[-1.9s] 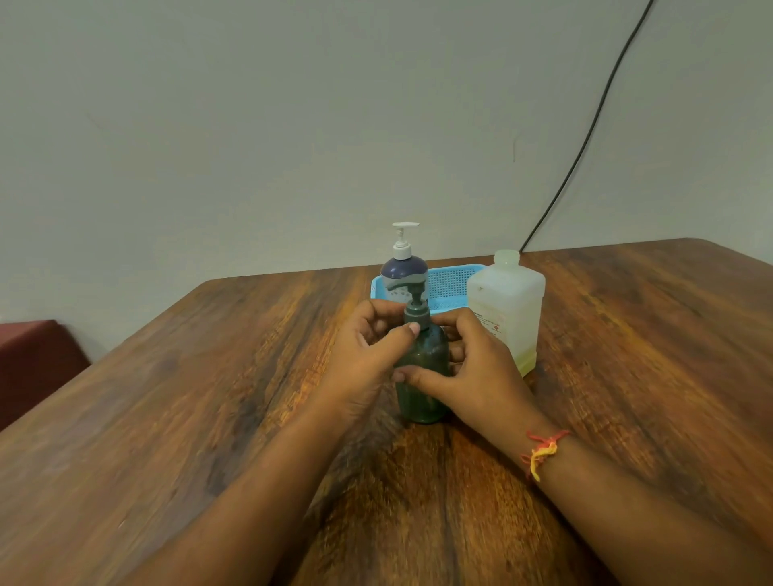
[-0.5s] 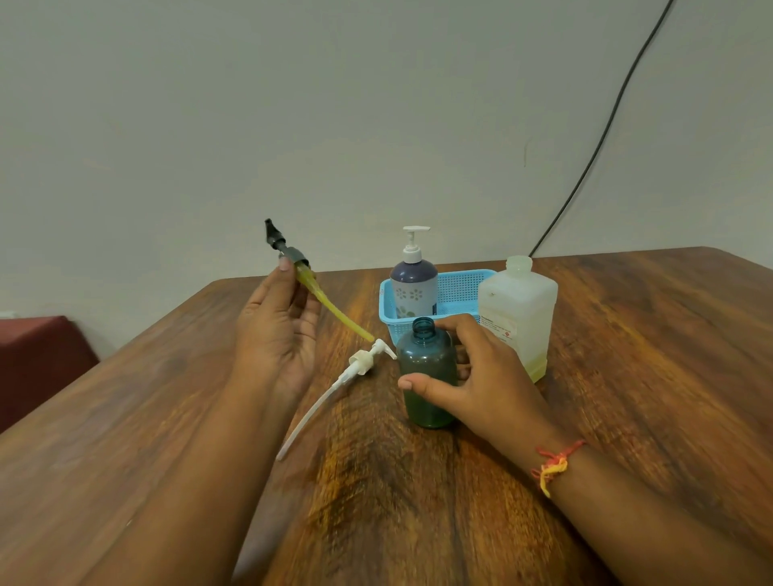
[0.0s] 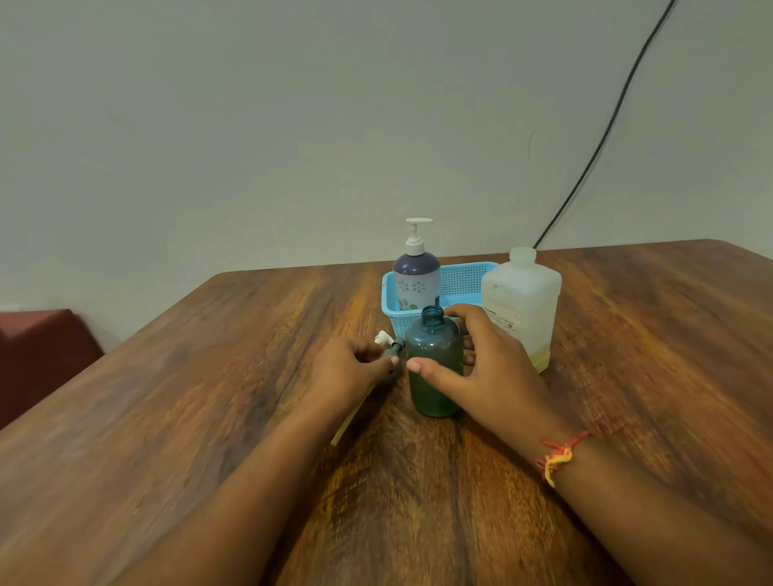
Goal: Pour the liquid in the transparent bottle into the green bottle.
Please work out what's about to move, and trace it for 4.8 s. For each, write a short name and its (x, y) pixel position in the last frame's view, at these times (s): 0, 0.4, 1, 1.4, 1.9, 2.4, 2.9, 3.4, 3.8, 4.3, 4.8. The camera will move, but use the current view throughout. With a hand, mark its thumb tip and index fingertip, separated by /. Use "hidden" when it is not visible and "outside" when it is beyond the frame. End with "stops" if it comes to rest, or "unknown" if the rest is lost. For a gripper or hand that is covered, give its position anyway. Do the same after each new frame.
dark green pump cap with tube: (386, 355) (392, 365) (397, 370) hidden hidden hidden hidden hidden hidden hidden hidden
transparent rectangular bottle: (522, 311) (522, 311) (522, 311) (508, 318) (512, 298) (517, 292) (523, 288) (526, 282) (528, 280) stops
left hand: (392, 358)/(389, 352) (387, 339)/(384, 337) (446, 364)/(417, 314) (445, 360)/(419, 310) (447, 360)/(422, 304) (442, 359)/(420, 302) (443, 363)/(427, 307) (445, 365)/(430, 311) stops
right hand: (411, 362)/(440, 303) (418, 355)/(447, 293) (493, 302)/(571, 270) (479, 330)/(528, 278) (506, 327)/(511, 264) (518, 317)/(509, 257) (529, 318)/(507, 255) (537, 315)/(510, 251) stops

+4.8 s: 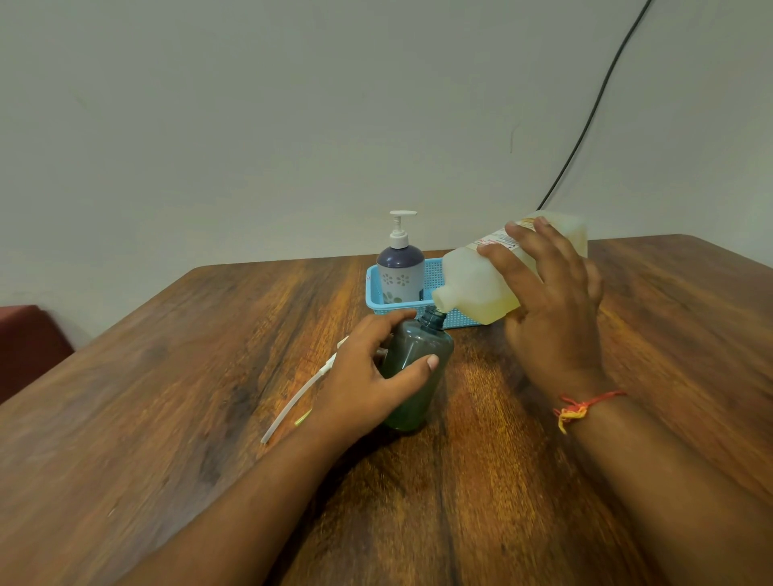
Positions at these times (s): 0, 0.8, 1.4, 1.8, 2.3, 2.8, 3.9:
transparent rectangular bottle: (512, 268) (514, 264) (516, 261) (518, 254) (518, 249) (515, 240) (499, 229)
right hand: (522, 305)/(492, 243) (524, 305)/(492, 241) (526, 299)/(488, 240) (523, 282)/(487, 236) (513, 278)/(484, 236) (501, 269)/(479, 235) (490, 252)/(463, 233)

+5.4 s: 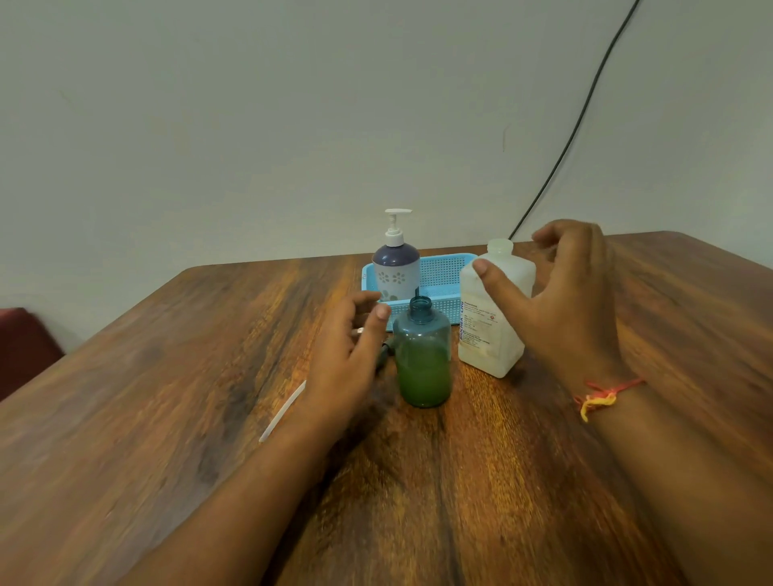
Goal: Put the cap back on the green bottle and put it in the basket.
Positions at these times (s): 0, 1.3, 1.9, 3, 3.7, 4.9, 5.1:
green bottle: (423, 356) (418, 361) (413, 363) (421, 362) (410, 364) stops
dark green pump cap with tube: (384, 354) (264, 262) (298, 250) (405, 302) stops
left hand: (380, 310)/(380, 297) (259, 259)/(268, 264) (300, 254)/(299, 252) (395, 313)/(400, 284) (406, 311)/(406, 285) (424, 326)/(405, 300) (410, 315)/(409, 306)
right hand: (478, 268)/(526, 245) (391, 370)/(408, 295) (385, 376)/(400, 296) (396, 364)/(414, 297) (393, 373)/(419, 302) (396, 372)/(417, 313) (394, 370)/(415, 312)

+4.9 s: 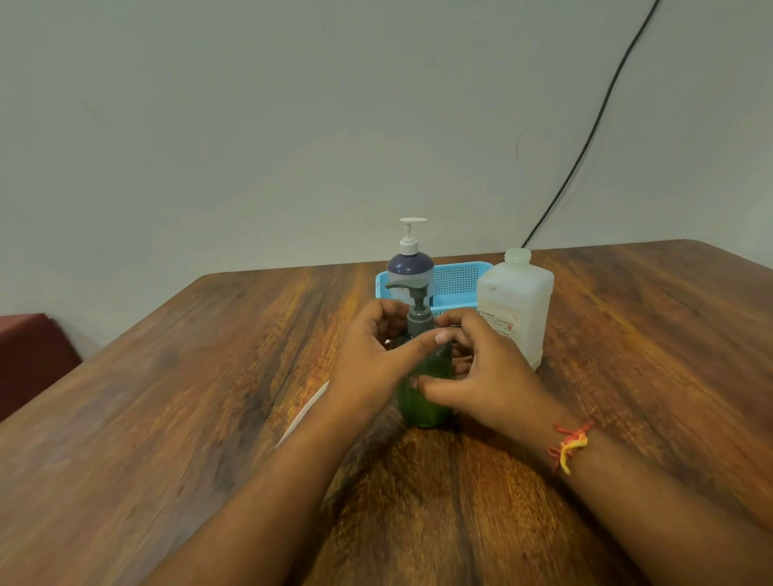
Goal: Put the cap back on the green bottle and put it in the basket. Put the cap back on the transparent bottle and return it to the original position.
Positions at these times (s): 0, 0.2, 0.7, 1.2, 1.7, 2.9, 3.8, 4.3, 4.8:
green bottle: (425, 375) (426, 372) (431, 368) (469, 247) (491, 255) (493, 265) stops
dark green pump cap with tube: (420, 321) (419, 317) (402, 303) (440, 193) (475, 225) (481, 242) stops
transparent rectangular bottle: (515, 312) (515, 312) (515, 312) (515, 312) (514, 311) (467, 339) stops
white pump cap with tube: hidden hidden hidden hidden hidden (362, 349) (354, 174) (333, 164) (401, 223)
left hand: (441, 336)/(421, 309) (426, 324)/(425, 315) (405, 307)/(410, 300) (449, 197)/(441, 199) (488, 230)/(470, 234) (384, 357)/(372, 336) (353, 156)/(345, 166) (330, 151)/(326, 163) (406, 226)/(399, 228)
right hand: (412, 381)/(433, 322) (410, 380)/(431, 321) (432, 342)/(447, 304) (488, 293)/(561, 259) (478, 313)/(545, 264) (441, 337)/(492, 272) (440, 335)/(482, 265) stops

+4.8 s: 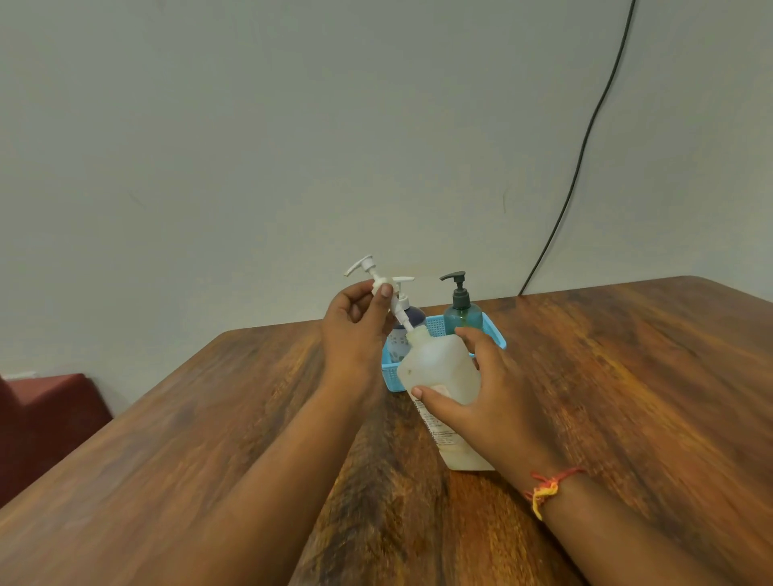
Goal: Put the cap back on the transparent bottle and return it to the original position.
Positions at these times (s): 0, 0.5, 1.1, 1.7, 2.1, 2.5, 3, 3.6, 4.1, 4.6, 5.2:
transparent rectangular bottle: (446, 399) (445, 399) (436, 410) (439, 404) (447, 425) (434, 408) (420, 390) (427, 404) (439, 398) (500, 348) (679, 283)
white pump cap with tube: (383, 286) (413, 317) (412, 331) (416, 325) (409, 329) (395, 325) (378, 322) (385, 324) (395, 326) (476, 274) (685, 229)
left hand: (385, 291)/(382, 291) (419, 326)/(408, 314) (402, 321)/(422, 317) (418, 333)/(405, 312) (398, 328)/(415, 327) (389, 327)/(397, 321) (376, 322)/(377, 317) (381, 322)/(393, 328) (391, 322)/(412, 327) (492, 348)/(472, 332) (630, 397)/(600, 373)
right hand: (416, 391)/(458, 324) (418, 388)/(458, 327) (407, 399)/(443, 337) (410, 396)/(448, 336) (440, 372)/(419, 368) (438, 368)/(425, 363) (419, 383)/(432, 346) (438, 385)/(423, 373) (455, 370)/(443, 365) (501, 338)/(505, 321) (658, 283)/(703, 274)

